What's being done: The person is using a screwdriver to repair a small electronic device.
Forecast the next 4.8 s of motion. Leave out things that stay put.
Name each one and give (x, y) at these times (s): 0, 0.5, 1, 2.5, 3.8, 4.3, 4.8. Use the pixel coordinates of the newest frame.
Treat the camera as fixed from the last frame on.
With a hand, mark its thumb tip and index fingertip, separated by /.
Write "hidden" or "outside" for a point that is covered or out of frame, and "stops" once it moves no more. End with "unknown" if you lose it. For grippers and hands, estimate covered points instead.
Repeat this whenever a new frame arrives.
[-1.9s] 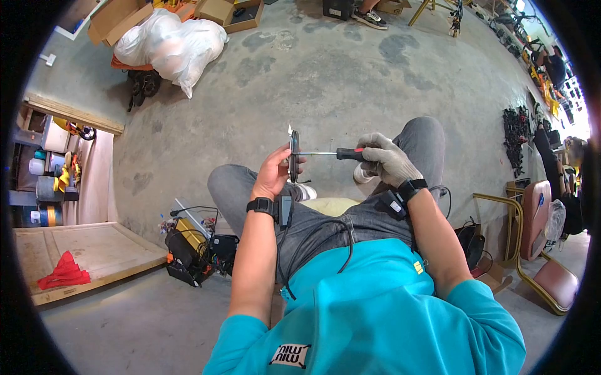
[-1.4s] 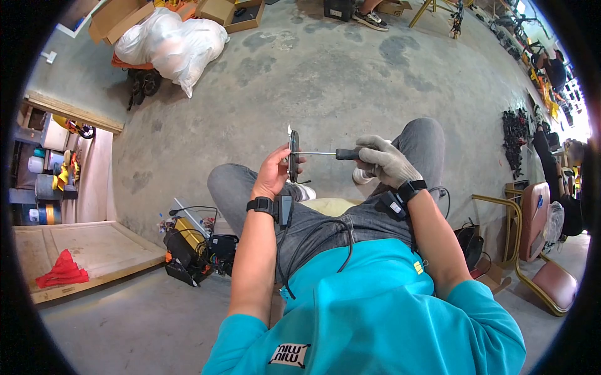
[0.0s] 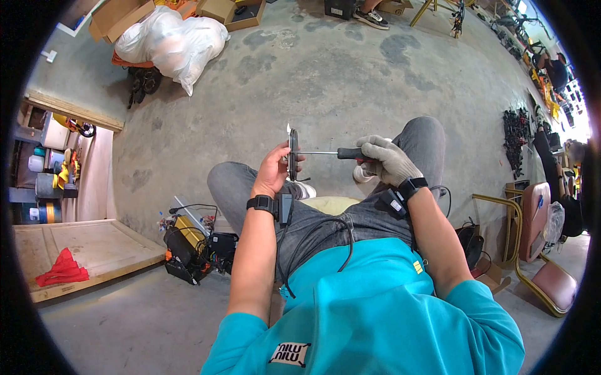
screwdriver with black and red handle: (340, 153) (343, 148) (342, 153) (345, 147) (356, 133) (346, 139) (340, 136)
white-edged digital display module: (290, 153) (275, 150) (272, 150) (276, 152) (280, 153) stops
black oval device cover: (295, 154) (281, 154) (282, 153) (283, 159) (286, 152) stops
left hand: (284, 148)/(293, 142) (287, 151)/(288, 141) (290, 149)/(287, 138) (290, 158)/(289, 151) (271, 145)/(287, 144) (276, 143)/(286, 139) (277, 145)/(285, 142)

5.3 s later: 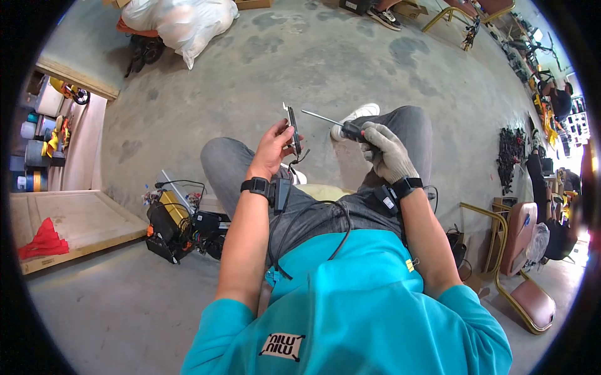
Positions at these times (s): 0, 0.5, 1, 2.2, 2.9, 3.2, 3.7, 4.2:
screwdriver with black and red handle: (344, 126) (348, 131) (343, 140) (339, 147) stops
right hand: (368, 130)/(361, 128) (371, 133)/(365, 131) (368, 139)/(363, 136) (368, 137)/(359, 143) (364, 145)/(358, 144) (364, 142)/(357, 145) (368, 137)/(360, 140) (369, 136)/(361, 134)

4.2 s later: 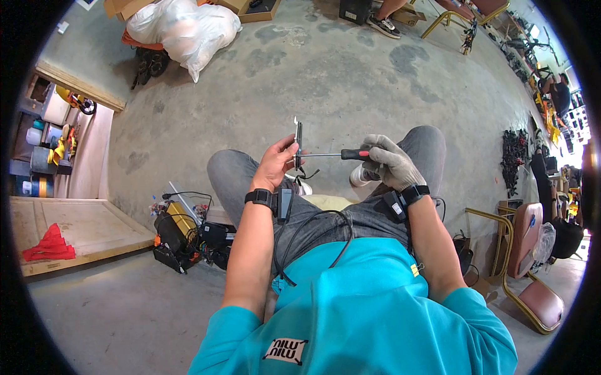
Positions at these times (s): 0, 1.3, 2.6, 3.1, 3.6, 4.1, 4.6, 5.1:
screwdriver with black and red handle: (343, 155) (344, 157) (345, 156) (345, 155) (349, 148) (348, 150) (346, 153) (352, 145)
white-edged digital display module: (297, 144) (297, 145) (298, 144) (296, 144) (280, 143) (277, 145) stops
black oval device cover: (300, 144) (301, 145) (301, 145) (299, 145) (286, 146) (286, 149) (289, 151) (286, 154)
left hand: (295, 143)/(297, 136) (295, 142)/(298, 137) (295, 143)/(297, 137) (295, 142)/(295, 136) (286, 143)/(289, 136) (293, 147)/(288, 138) (298, 149)/(293, 141) (294, 151)/(288, 145)

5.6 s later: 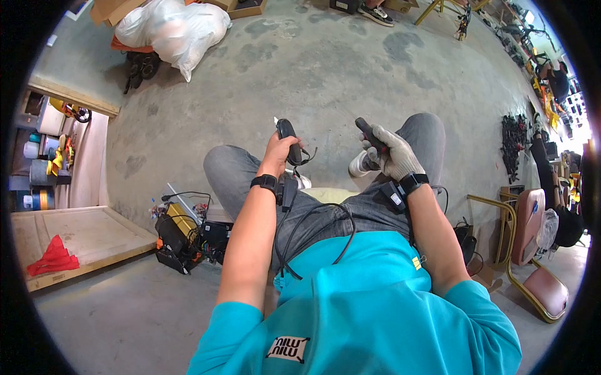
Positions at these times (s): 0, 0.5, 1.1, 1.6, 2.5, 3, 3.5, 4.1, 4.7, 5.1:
screwdriver with black and red handle: (360, 123) (376, 121) (370, 133) (359, 143) (376, 136) (382, 133) (380, 133) (385, 134) (375, 133) (365, 139)
white-edged digital display module: (284, 140) (303, 145) (334, 159) (334, 170) (300, 153) (316, 159) (307, 160) (318, 160) (321, 159) (336, 163)
black oval device cover: (289, 142) (309, 145) (348, 163) (347, 177) (340, 151) (359, 144) (345, 146) (348, 153) (355, 143) (361, 131)
left hand: (294, 138)/(293, 134) (290, 129)/(309, 132) (345, 153)/(346, 151) (348, 170)/(349, 163) (308, 153)/(309, 144) (319, 145)/(321, 147) (315, 145)/(313, 146) (330, 157)/(327, 149) (327, 152)/(326, 150) (338, 165)/(343, 152)
right hand: (377, 128)/(366, 131) (372, 132)/(365, 126) (357, 142)/(352, 135) (348, 158)/(343, 149) (358, 141)/(356, 151) (366, 139)/(365, 137) (368, 135)/(363, 137) (369, 133)/(369, 138) (361, 139)/(357, 136) (349, 148)/(350, 145)

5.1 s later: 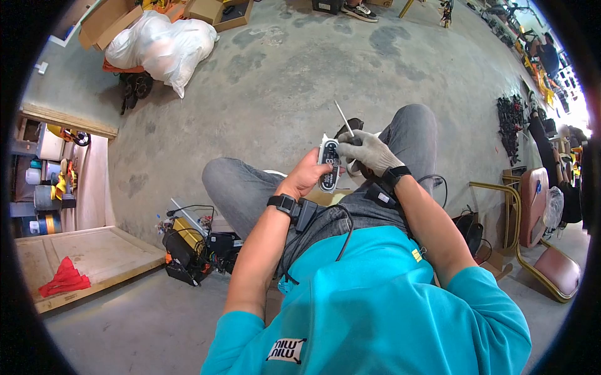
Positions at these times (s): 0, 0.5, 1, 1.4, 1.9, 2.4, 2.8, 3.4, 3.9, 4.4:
left hand: (331, 166)/(335, 153) (336, 167)/(341, 158) (336, 169)/(341, 163) (334, 172)/(334, 156) (336, 168)/(334, 157) (334, 181)/(340, 154) (330, 178)/(339, 151) (332, 163)/(337, 163) (335, 177)/(339, 162) (335, 175)/(333, 168)
right hand: (339, 148)/(340, 145) (338, 150)/(342, 151) (337, 152)/(340, 152) (342, 147)/(343, 150) (344, 143)/(344, 147) (345, 141)/(343, 146) (349, 136)/(345, 144) (341, 145)/(343, 149) (342, 142)/(344, 147) (340, 148)/(342, 152)

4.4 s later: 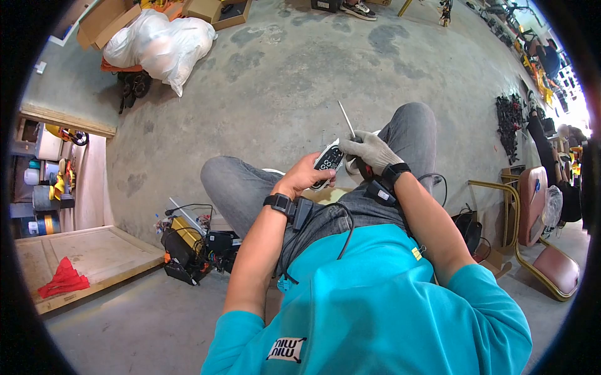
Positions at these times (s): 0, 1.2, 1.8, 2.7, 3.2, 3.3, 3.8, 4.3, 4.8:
white-edged digital display module: (327, 165) (318, 153) (318, 154) (316, 155) (318, 158) stops
black oval device cover: hidden (334, 152) (330, 154) (329, 154) (329, 157) (329, 158) (330, 162) stops
left hand: (335, 173)/(332, 166) (311, 142)/(324, 145) (323, 153)/(330, 155) (323, 158)/(328, 154) (325, 163)/(331, 155) (325, 164)/(332, 156) (325, 169)/(333, 157) (324, 170)/(333, 158) (328, 166)/(332, 158)

